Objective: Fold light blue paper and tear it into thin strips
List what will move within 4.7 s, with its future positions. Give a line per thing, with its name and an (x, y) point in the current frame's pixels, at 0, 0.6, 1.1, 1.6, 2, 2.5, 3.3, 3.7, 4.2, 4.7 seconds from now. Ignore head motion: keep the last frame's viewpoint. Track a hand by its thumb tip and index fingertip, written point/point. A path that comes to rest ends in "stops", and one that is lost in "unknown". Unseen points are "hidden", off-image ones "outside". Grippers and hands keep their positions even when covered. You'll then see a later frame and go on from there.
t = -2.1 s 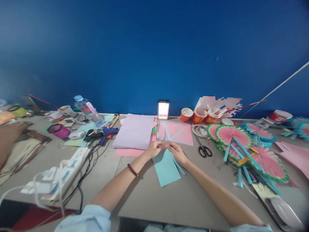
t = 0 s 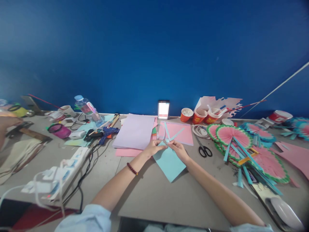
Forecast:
light blue paper sheet: (169, 164) (169, 163) (169, 160) (168, 159) (167, 158) (169, 167) (142, 128) stops
light blue paper strip: hidden hidden (171, 146) (170, 140) (174, 138) (172, 144) (173, 149) (176, 147) (186, 127) (182, 132)
right hand: (168, 143)/(171, 146) (167, 145)/(169, 147) (170, 143)/(170, 145) (169, 144)/(170, 145) (173, 140)/(174, 142) (173, 141)/(171, 141) (175, 142)/(176, 143) (176, 139)/(173, 139) (184, 135)/(180, 128) (185, 138)/(181, 128)

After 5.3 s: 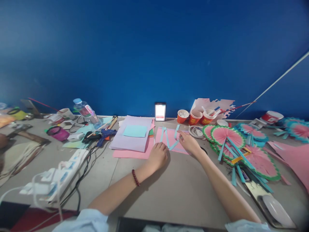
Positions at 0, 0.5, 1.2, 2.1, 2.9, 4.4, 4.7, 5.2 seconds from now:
light blue paper strip: (176, 131) (179, 135) (184, 133) (180, 129) (183, 128) (176, 127) stops
light blue paper strip: (167, 138) (169, 141) (171, 133) hidden hidden (181, 137) stops
light blue paper strip: (173, 146) (171, 155) hidden hidden (177, 150) stops
pink paper sheet: (172, 140) (173, 148) (172, 149) (171, 149) (172, 150) (171, 153) stops
lavender paper strip: (179, 151) (181, 162) (178, 163) (179, 162) (175, 156) (179, 158) stops
left hand: (164, 153)/(168, 151) (165, 159)/(167, 158) (164, 160)/(167, 160) (164, 161)/(167, 161) (162, 159)/(168, 159) (159, 163)/(168, 162) stops
right hand: (181, 139)/(176, 132) (167, 150)/(166, 136) (168, 143)/(166, 138) (169, 144)/(165, 139) (176, 138)/(176, 133) (179, 120)/(178, 121) (187, 112)/(185, 111) (189, 149)/(188, 153)

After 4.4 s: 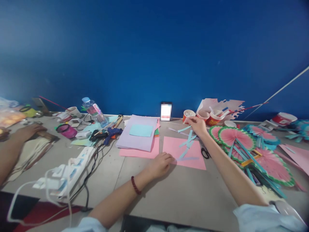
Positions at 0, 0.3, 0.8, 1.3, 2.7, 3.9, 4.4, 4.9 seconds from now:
light blue paper strip: (184, 153) (184, 153) (184, 153) (175, 139) (176, 139) hidden hidden hidden
lavender paper strip: (187, 159) (187, 159) (187, 159) (187, 161) (184, 177) (182, 153) (185, 151) (174, 141)
white tape roll: (204, 132) (204, 132) (204, 132) (204, 132) (203, 132) (183, 138) (183, 141) (180, 148)
left hand: (167, 163)/(175, 162) (167, 163)/(176, 163) (167, 163)/(176, 163) (168, 163)/(176, 162) (173, 159)/(169, 158) (179, 144)/(181, 144) (178, 140)/(178, 141) (168, 131)/(168, 134)
right hand: (187, 120)/(185, 121) (195, 112)/(193, 111) (197, 150)/(196, 154) (183, 137)/(178, 137) (204, 135)/(204, 135) (181, 139)/(180, 135) (181, 138)/(179, 136) (181, 137)/(182, 139)

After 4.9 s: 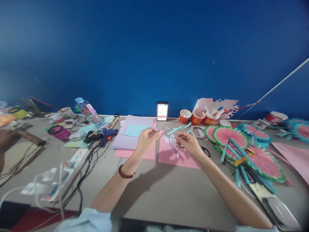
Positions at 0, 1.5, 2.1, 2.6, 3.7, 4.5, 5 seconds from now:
white tape roll: (175, 148) (176, 152) (178, 153) (178, 153) (178, 153) (178, 153) (175, 155)
left hand: (163, 132)/(163, 134) (164, 133)/(166, 135) (166, 135)/(170, 138) (167, 136)/(170, 138) (167, 135)/(169, 139) (165, 135)/(167, 141) (165, 134)/(166, 140)
right hand: (176, 137)/(177, 139) (168, 139)/(170, 142) (169, 137)/(171, 142) (169, 137)/(172, 141) (168, 137)/(171, 142) (167, 138)/(169, 142) (167, 140)/(169, 139)

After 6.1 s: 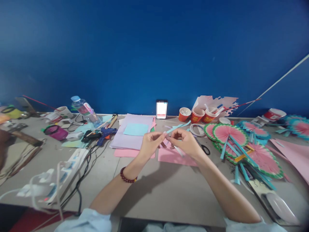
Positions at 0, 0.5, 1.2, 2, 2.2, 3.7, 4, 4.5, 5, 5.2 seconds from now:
lavender paper strip: (166, 138) (165, 134) (165, 134) (163, 132) (163, 131) (162, 132) (162, 131) (161, 130) stops
white tape roll: (178, 150) (176, 152) (175, 147) (171, 148) (170, 149) (171, 147) (172, 145) stops
left hand: (167, 133)/(167, 138) (162, 130)/(163, 134) (161, 129)/(164, 132) (164, 132)/(164, 136) (163, 132)/(164, 135) (161, 129)/(161, 133) (167, 134)/(166, 136) (166, 134)/(166, 137) (164, 131)/(164, 135) (164, 131)/(164, 133)
right hand: (167, 138)/(173, 140) (167, 139)/(169, 143) (167, 138)/(168, 141) (166, 139)/(166, 141) (166, 140)/(166, 141) (166, 140)/(168, 139) (167, 137)/(170, 139) (166, 138)/(169, 137) stops

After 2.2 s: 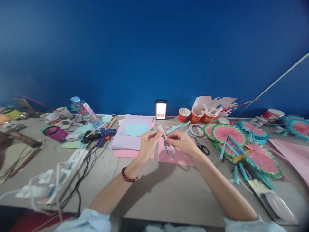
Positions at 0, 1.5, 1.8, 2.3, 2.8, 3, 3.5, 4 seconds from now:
white tape roll: (169, 150) (170, 147) (171, 145) (169, 145) (170, 144) (170, 144) (169, 143) (170, 140)
right hand: (165, 140)/(165, 142) (166, 140)/(168, 139) (166, 137)/(169, 139) (166, 138)/(168, 137) (165, 136)/(169, 137) (164, 136)/(169, 135) stops

